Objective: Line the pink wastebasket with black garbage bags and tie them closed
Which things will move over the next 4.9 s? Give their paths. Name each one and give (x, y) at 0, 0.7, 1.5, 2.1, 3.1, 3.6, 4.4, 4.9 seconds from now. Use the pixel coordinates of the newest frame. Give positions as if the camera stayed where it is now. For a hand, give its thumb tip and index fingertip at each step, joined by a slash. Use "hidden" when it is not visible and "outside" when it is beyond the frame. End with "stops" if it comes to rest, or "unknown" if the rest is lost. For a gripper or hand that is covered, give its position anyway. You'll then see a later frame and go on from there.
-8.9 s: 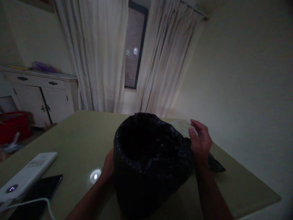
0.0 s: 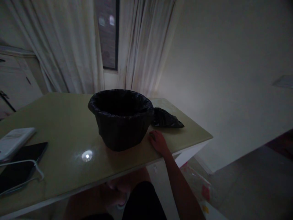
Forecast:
black garbage bag: (122, 117) (122, 117) (134, 107) (125, 97) (45, 69) (36, 103) stops
black garbage bag with trash: (166, 119) (166, 119) (166, 119) (166, 119) (166, 119) (166, 119) (178, 51) (123, 101)
right hand: (149, 136)/(149, 134) (150, 136)/(149, 135) (150, 137)/(149, 135) (149, 137)/(149, 135) (149, 137)/(148, 135) (158, 126)/(159, 123) (197, 44)/(192, 38) (137, 94)/(135, 90)

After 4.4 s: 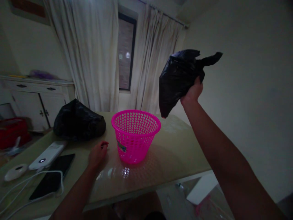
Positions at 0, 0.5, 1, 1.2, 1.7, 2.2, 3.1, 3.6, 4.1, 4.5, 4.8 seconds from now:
black garbage bag with trash: (181, 79) (136, 120) (137, 126) (141, 122) (139, 126) (142, 127) (136, 123) (137, 123) (140, 120) (141, 128) (137, 130)
left hand: (105, 144)/(108, 144) (100, 141)/(103, 139) (129, 117)/(130, 117) (122, 112)/(124, 111) (138, 117)/(137, 119) (138, 124)/(140, 124) (126, 111)/(126, 112) (132, 107)/(131, 110) (126, 106)/(125, 98) (107, 120)/(105, 118) (107, 124)/(108, 121)
right hand: (196, 75)/(191, 71) (149, 114)/(146, 110) (148, 121)/(146, 121) (155, 121)/(153, 121) (148, 127)/(145, 125) (154, 126)/(148, 124) (153, 121)/(151, 119) (150, 118)/(146, 113) (164, 104)/(164, 105) (177, 128)/(177, 125) (174, 159)/(165, 132)

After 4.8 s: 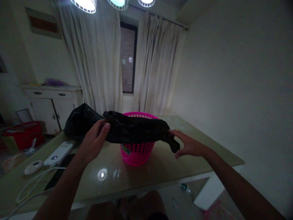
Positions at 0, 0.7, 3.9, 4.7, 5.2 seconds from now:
pink plastic wastebasket: (137, 149) (137, 149) hidden (137, 138) (136, 140)
right hand: (173, 157)/(165, 131) (162, 126)/(162, 123) unknown

